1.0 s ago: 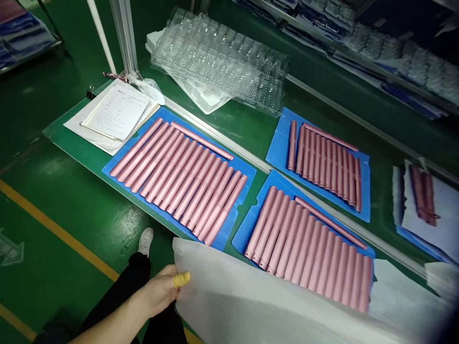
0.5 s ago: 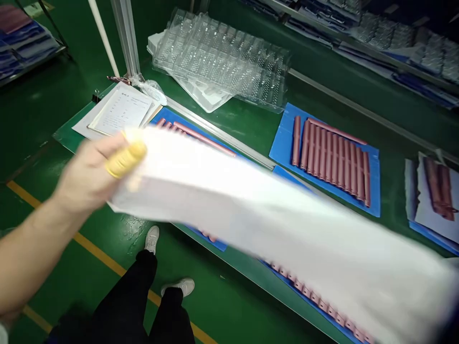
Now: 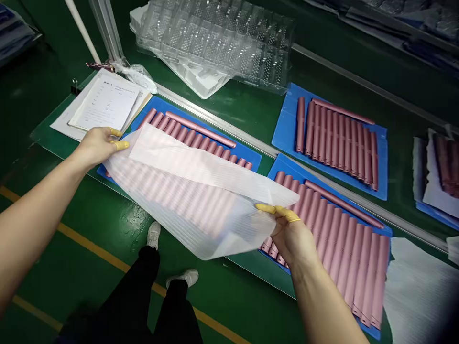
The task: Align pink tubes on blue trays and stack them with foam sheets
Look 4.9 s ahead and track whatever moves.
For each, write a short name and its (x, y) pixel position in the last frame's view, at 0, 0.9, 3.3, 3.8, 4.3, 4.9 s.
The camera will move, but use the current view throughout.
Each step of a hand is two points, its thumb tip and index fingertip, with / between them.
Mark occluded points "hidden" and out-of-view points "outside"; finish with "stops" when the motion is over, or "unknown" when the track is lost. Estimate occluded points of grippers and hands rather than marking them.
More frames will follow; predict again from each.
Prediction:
white foam sheet: (197, 191) (182, 169) (132, 148) (132, 148) hidden hidden
blue tray of pink tubes: (331, 247) (331, 247) (339, 277) (358, 272) (203, 179) (186, 177)
left hand: (132, 146)/(123, 138) (113, 135)/(108, 132) (277, 217)/(269, 216) (243, 179)/(231, 179) (132, 125)/(130, 128) (121, 140)/(125, 134)
right hand: (272, 198)/(258, 208) (250, 191)/(253, 186) (433, 320)/(429, 318) unknown

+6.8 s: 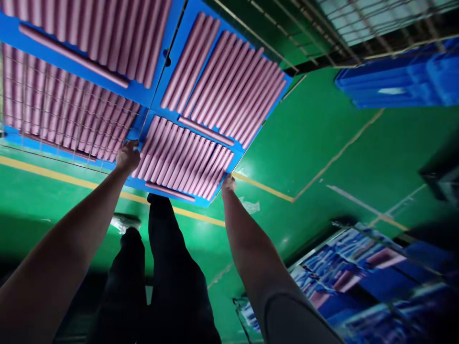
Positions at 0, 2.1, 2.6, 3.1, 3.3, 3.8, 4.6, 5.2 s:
blue tray of pink tubes: (183, 160) outside outside outside outside outside stops
left hand: (134, 151)/(136, 142) outside outside unknown

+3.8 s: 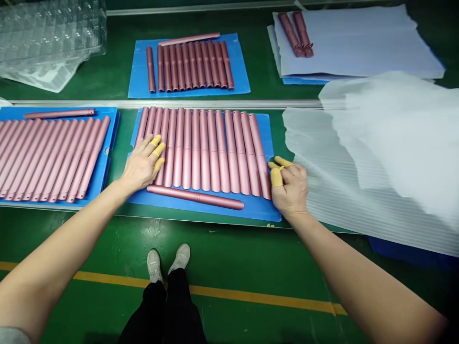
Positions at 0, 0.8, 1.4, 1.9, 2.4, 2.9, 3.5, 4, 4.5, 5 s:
left hand: (160, 159)/(164, 145) (190, 115)/(191, 112) (239, 125)/(252, 116) (197, 187)/(205, 180) (180, 204)/(192, 201) (133, 168)/(145, 159) (151, 171)/(165, 163) (173, 174)/(188, 166) (200, 176)/(214, 169) (225, 178)/(238, 171)

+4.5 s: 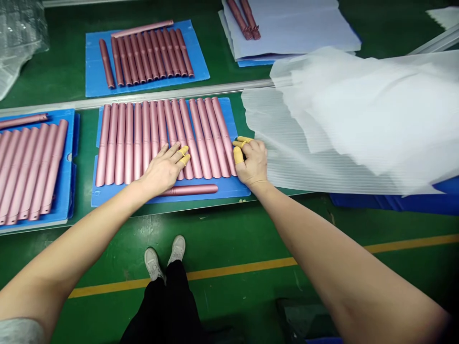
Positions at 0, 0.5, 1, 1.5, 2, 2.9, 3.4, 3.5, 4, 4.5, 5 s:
pink tube: (190, 139) (190, 139) (190, 139) (190, 139) (190, 139) (187, 142) (217, 103) (229, 114) (227, 157) (220, 156) (199, 153)
white ribbed foam sheet: (308, 153) (308, 153) (308, 153) (308, 153) (308, 153) (308, 153) (308, 153) (316, 156) (295, 165) stops
left hand: (174, 164)/(187, 156) (198, 162)/(210, 154) (221, 160)/(234, 151) (219, 161)/(230, 153) (172, 107)/(170, 99) (183, 97)/(179, 87) (210, 36)/(188, 28) (229, 50)/(205, 45) (213, 96)/(227, 72) (200, 94)/(204, 69) (168, 154)/(180, 141)
right hand: (235, 147)/(230, 144) (236, 149)/(230, 145) (238, 149)/(230, 145) (234, 152)/(231, 146) (236, 153)/(233, 147) (237, 153)/(233, 147) (251, 139)/(249, 127) (249, 131)/(244, 116) (226, 123)/(213, 118) (217, 115)/(205, 116) (188, 126)/(190, 110)

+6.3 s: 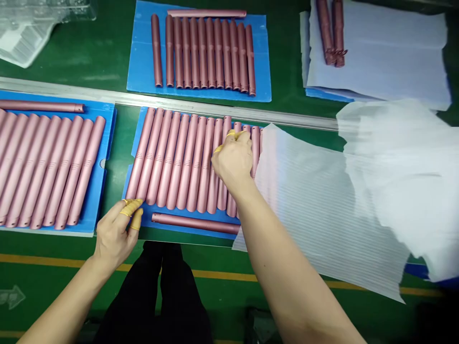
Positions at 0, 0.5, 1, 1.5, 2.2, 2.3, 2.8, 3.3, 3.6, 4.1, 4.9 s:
blue tray of pink tubes: (197, 172) (197, 172) (197, 172) (197, 172) (204, 185) (207, 186) (226, 191) (209, 203) (192, 209) (203, 183) (219, 207)
pink tube: (224, 162) (223, 166) (223, 166) (223, 166) (223, 166) (226, 168) (236, 164) (220, 173) (189, 175) (183, 164) (196, 177)
white ribbed foam sheet: (319, 210) (334, 207) (343, 206) (339, 227) (356, 187) (355, 185) (348, 201) (348, 201) (348, 201) (348, 201) (352, 218)
left hand: (138, 209)/(143, 201) (151, 223)/(151, 213) (139, 229)/(138, 219) unknown
right hand: (224, 147)/(228, 135) (286, 194)/(285, 187) (310, 197)/(303, 189) (279, 199)/(274, 189) (334, 162)/(327, 152) (332, 164)/(325, 153) (293, 254)/(293, 246) (241, 263)/(237, 252) (260, 242)/(252, 234) (264, 162)/(261, 174) (316, 186)/(307, 180)

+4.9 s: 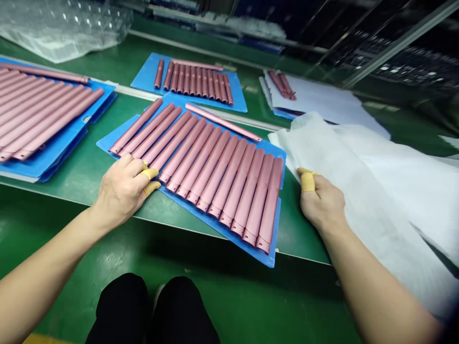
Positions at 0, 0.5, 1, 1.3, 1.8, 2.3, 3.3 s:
blue tray of pink tubes: (204, 167) (210, 170) (184, 184) (206, 185) stops
pink tube: (182, 152) (192, 148) (166, 159) (184, 158) stops
white ribbed foam sheet: (344, 196) (418, 330) stops
left hand: (158, 180)/(157, 174) (104, 153)/(113, 131) (90, 148)/(94, 137) (90, 148)/(98, 139) (126, 179)/(131, 174) (129, 177)/(131, 177) (142, 195)/(154, 184)
right hand: (300, 179)/(291, 179) (329, 233)/(308, 220) (307, 241)/(289, 218) (313, 213)/(304, 198) (312, 216)/(301, 204) stops

